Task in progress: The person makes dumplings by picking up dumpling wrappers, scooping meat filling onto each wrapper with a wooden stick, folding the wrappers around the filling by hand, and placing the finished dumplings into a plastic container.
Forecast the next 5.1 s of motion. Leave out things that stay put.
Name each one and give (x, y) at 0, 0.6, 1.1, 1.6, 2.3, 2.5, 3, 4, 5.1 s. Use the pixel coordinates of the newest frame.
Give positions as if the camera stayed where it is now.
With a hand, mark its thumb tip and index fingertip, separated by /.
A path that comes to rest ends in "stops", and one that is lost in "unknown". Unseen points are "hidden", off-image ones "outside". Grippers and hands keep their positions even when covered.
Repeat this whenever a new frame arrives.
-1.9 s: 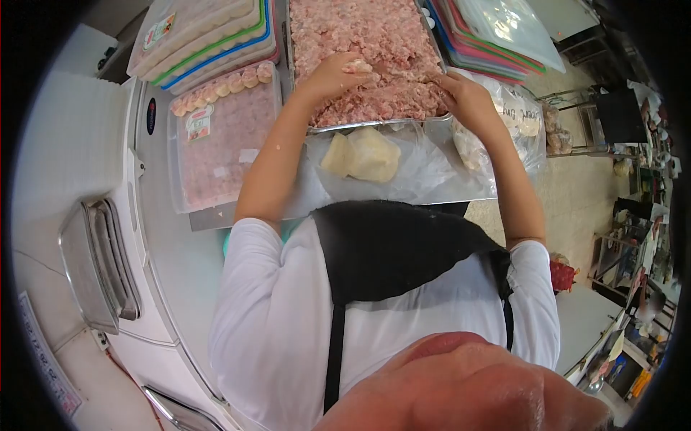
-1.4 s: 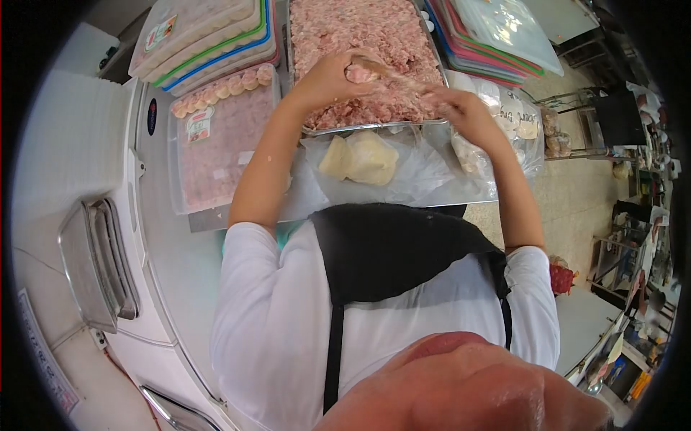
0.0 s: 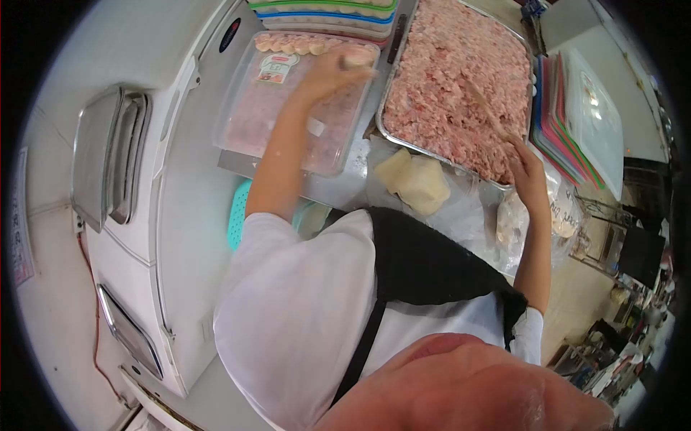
wooden stick: (486, 110) (506, 107) (512, 126) (499, 121) (481, 147) (483, 160) (494, 122) (481, 137) (489, 123)
dumpling wrapper: hidden hidden hidden (394, 166) (402, 168) (419, 152) (456, 86) (449, 111) (450, 100)
left hand: (372, 76)/(359, 52) (361, 75)/(358, 45) (361, 77)/(367, 53) (393, 179)/(396, 168) (397, 148)/(404, 146) (418, 141)/(424, 132) (427, 46)/(469, 56) (443, 68)/(470, 90) (464, 126)/(462, 108)
right hand: (510, 154)/(506, 136) (523, 150)/(521, 137) (531, 138)/(533, 139) (516, 136)/(517, 137) (491, 162)/(495, 165) (486, 161)/(487, 164) (510, 162)/(511, 146) (501, 178)/(501, 164) (511, 168)/(512, 147)

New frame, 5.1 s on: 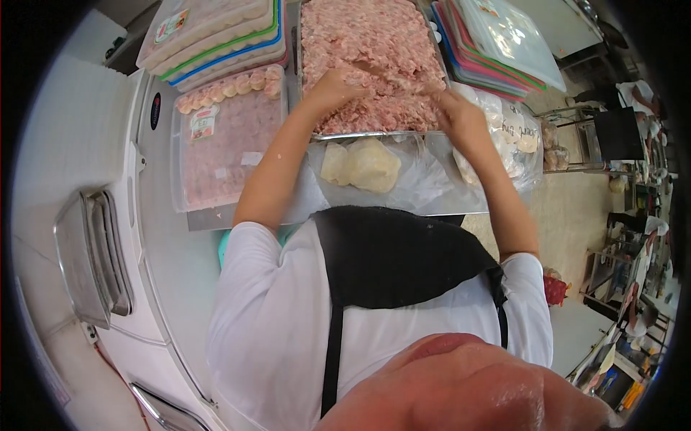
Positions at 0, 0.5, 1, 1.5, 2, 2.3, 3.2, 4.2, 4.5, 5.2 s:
wooden stick: (394, 79) (393, 99) (393, 79) (413, 72) (423, 71) (408, 101) (401, 76) (404, 77) (383, 110) (405, 97)
dumpling wrapper: (352, 78) (365, 83) (345, 86) (246, 102) (260, 93) stops
dumpling wrapper: hidden hidden hidden hidden hidden hidden (363, 148) (303, 86) (335, 133) (360, 73)
left hand: (374, 94)/(368, 80) (382, 104)/(379, 72) (364, 102)/(360, 74) (256, 111)/(241, 95) (270, 98)/(256, 70) (353, 160)/(353, 151) (359, 157)/(358, 149) (301, 79)/(302, 75) (335, 132)/(339, 127) (326, 56)/(346, 46)
right hand: (435, 107)/(426, 89) (430, 125)/(419, 115) (445, 112)/(433, 99) (450, 96)/(441, 85) (462, 70)/(469, 71) (433, 100)/(436, 102) (421, 80)/(425, 77) (425, 86)/(420, 76) (402, 112)/(403, 105) (410, 100)/(404, 95)

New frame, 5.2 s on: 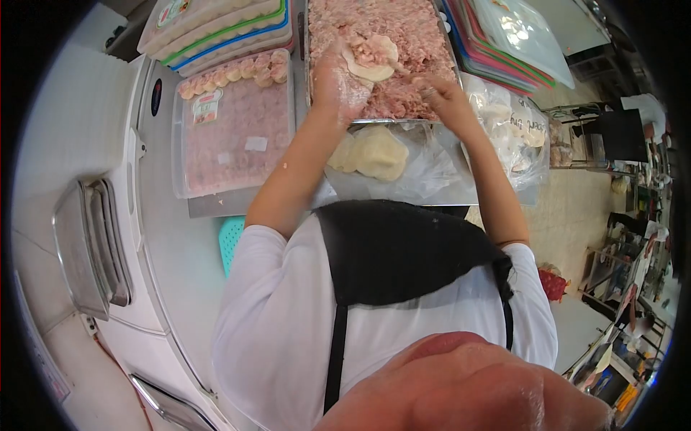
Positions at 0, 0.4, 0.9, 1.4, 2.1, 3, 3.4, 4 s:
wooden stick: (416, 84) (384, 77) (434, 61) (408, 33) (411, 49) (431, 52) (422, 58) (425, 78)
dumpling wrapper: (371, 58) (349, 65) (368, 40) (364, 37) (373, 41) (239, 88) (251, 79) (247, 82)
left hand: (337, 40)/(358, 31) (307, 42)/(348, 35) (380, 54)/(366, 13) (380, 50)/(373, 35) (388, 57)/(379, 37) (245, 92)/(229, 76) (257, 82)/(243, 57) (381, 154)/(382, 147)
right hand: (420, 88)/(415, 83) (427, 101)/(422, 93) (461, 82)/(452, 72) (454, 68)/(449, 54) (450, 78)/(442, 61) (460, 80)/(456, 75) (451, 72)/(451, 67) (454, 80)/(457, 83)

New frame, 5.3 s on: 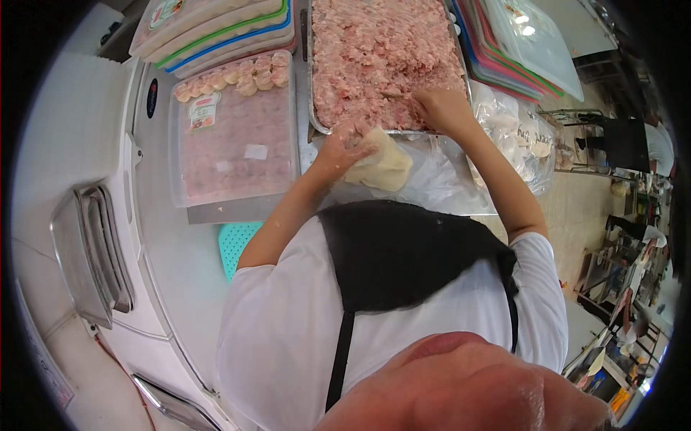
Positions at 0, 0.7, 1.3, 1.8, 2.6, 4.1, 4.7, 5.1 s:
wooden stick: (408, 97) (387, 100) (401, 92) (395, 71) (421, 116) (430, 90) (429, 88) (433, 64)
dumpling wrapper: hidden (347, 142) (358, 129) (374, 153) (360, 96) (390, 76) (364, 93) (404, 64)
left hand: (371, 141)/(373, 138) (341, 148)/(338, 139) (348, 125)/(353, 117) (372, 160)/(375, 153) (358, 92)/(355, 79) (361, 48)/(364, 41) (378, 105)/(360, 75) (430, 83)/(407, 58)
right hand: (418, 103)/(420, 99) (410, 107)/(413, 100) (419, 100)/(424, 95) (425, 82)/(425, 80) (427, 118)/(422, 117) (473, 112)/(462, 93) (449, 89)/(448, 89) (474, 90)/(462, 77)

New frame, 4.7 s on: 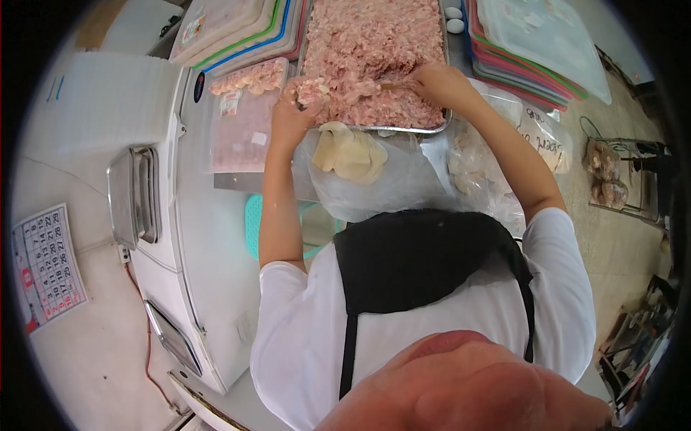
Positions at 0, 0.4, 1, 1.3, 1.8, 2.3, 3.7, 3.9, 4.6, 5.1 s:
wooden stick: (397, 84) (370, 59) (388, 66) (410, 65) (385, 48) (376, 75) (353, 115) (372, 108) (399, 61) (401, 72)
dumpling wrapper: (310, 94) (340, 64) (340, 71) (345, 70) (350, 64) (350, 73) (237, 98) (244, 91) stops
left hand: (321, 103)/(309, 79) (364, 77)/(351, 57) (362, 82)/(353, 70) (355, 79)/(342, 63) (372, 76)/(359, 52) (368, 89)/(372, 69) (244, 103)/(232, 86) (251, 91)/(231, 74) (338, 156)/(335, 146) (338, 158)/(337, 150)
right hand: (419, 84)/(422, 84) (422, 80)/(410, 68) (439, 77)/(419, 61) (445, 72)/(440, 65) (441, 66)/(427, 52) (436, 81)/(425, 68) (355, 140)/(360, 133) (380, 145)/(382, 145) (412, 58)/(415, 54) (421, 75)/(426, 75)

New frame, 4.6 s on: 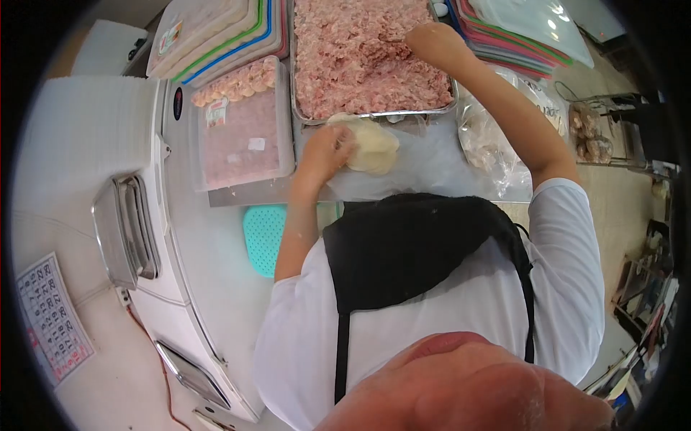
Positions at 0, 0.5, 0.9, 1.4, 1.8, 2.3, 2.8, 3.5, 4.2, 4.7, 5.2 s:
wooden stick: (402, 45) (404, 55) (400, 59) (407, 75) (414, 57) (429, 47) (397, 48) (415, 29) (392, 67) (383, 84) (273, 98)
dumpling wrapper: hidden (345, 129) (334, 76) (356, 129) (348, 124) (385, 108) (362, 43) (366, 51) (361, 66) (355, 81) (255, 103)
dumpling wrapper: hidden hidden (363, 79) (353, 95) stops
left hand: (354, 146)/(348, 137) (355, 148)/(351, 140) (329, 78)/(326, 71) (357, 143)/(358, 130) (340, 137)/(341, 125) (388, 111)/(386, 106) (309, 37)/(355, 19) (359, 35)/(348, 21) (382, 78)/(372, 61) (374, 100)/(373, 79) (270, 112)/(255, 84)
right hand: (414, 41)/(416, 37) (425, 57)/(429, 56) (422, 56)/(426, 56) (420, 80)/(426, 78) (429, 59)/(431, 62) (445, 50)/(440, 62) (432, 71)/(426, 61) (460, 48)/(450, 41) (442, 82)/(430, 68) (442, 91)/(428, 80) (330, 101)/(318, 88)

